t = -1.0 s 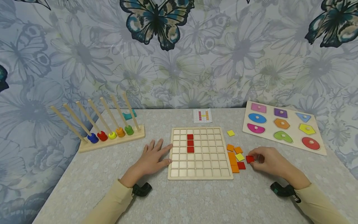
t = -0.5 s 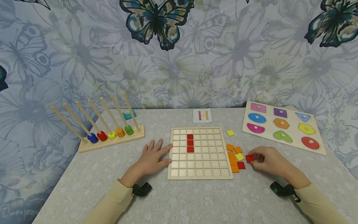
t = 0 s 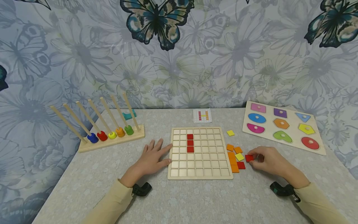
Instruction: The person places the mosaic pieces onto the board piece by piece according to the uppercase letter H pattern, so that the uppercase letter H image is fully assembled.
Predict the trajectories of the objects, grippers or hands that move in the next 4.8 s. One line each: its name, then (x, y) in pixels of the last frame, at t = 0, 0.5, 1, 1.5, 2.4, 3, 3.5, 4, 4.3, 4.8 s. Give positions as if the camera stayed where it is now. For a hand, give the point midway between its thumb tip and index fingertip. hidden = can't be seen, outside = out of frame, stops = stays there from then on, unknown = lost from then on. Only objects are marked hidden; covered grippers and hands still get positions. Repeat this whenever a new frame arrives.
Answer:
red square mosaic tile: (249, 159) (246, 156) (233, 152) (216, 150) (198, 150) (192, 152) (191, 154) stops
right hand: (245, 159) (241, 158) (229, 153) (211, 151) (193, 152) (187, 153) (187, 155) stops

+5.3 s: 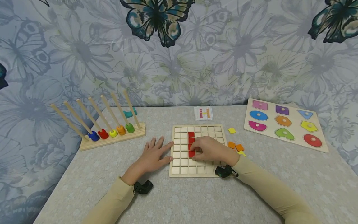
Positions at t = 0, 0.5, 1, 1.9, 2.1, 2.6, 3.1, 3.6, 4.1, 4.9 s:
red square mosaic tile: (243, 163) (243, 163) (243, 163) (243, 163) (243, 162) (244, 162) (244, 161) (244, 160) (245, 159) (230, 153)
right hand: (188, 155) (199, 152) (222, 153) (236, 162) (236, 161) (238, 164) (238, 164) (238, 163) (239, 162) (223, 156)

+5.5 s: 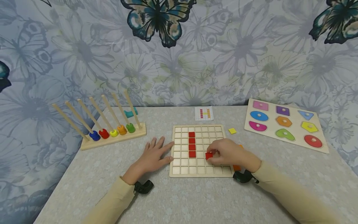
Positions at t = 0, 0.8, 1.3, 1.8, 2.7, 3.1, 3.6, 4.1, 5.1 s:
red square mosaic tile: (209, 156) (197, 157) (195, 159) (193, 160) stops
right hand: (203, 157) (192, 159) (190, 159) (189, 160) (188, 162) (188, 162) (188, 162) (188, 162) (223, 153)

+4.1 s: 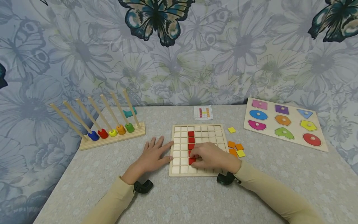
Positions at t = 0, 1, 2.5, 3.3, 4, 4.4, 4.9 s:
yellow square mosaic tile: (241, 153) hidden (241, 154) (241, 153) (241, 152) (240, 152) (233, 148)
right hand: (187, 161) (222, 152) (236, 156) (236, 155) (236, 154) (235, 154) (228, 150)

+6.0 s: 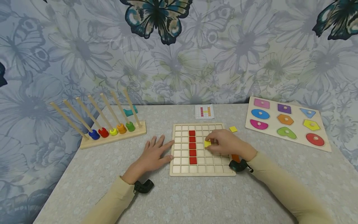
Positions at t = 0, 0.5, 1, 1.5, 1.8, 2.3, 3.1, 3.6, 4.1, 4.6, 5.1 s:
yellow square mosaic tile: (208, 144) (202, 144) (201, 144) stops
right hand: (202, 145) (197, 145) (195, 145) (195, 145) (195, 146) (195, 147) (195, 147) (211, 134) (226, 129) (227, 131) (227, 132)

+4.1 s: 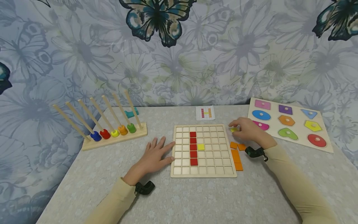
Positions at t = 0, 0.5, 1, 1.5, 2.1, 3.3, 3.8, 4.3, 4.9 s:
yellow square mosaic tile: (233, 130) (234, 131) (233, 132) (234, 131) (233, 132) (223, 136) (220, 139) (217, 141) (214, 143)
right hand: (226, 130) (228, 132) (228, 133) (228, 132) (227, 134) (217, 138) (214, 140) (211, 142) (208, 144)

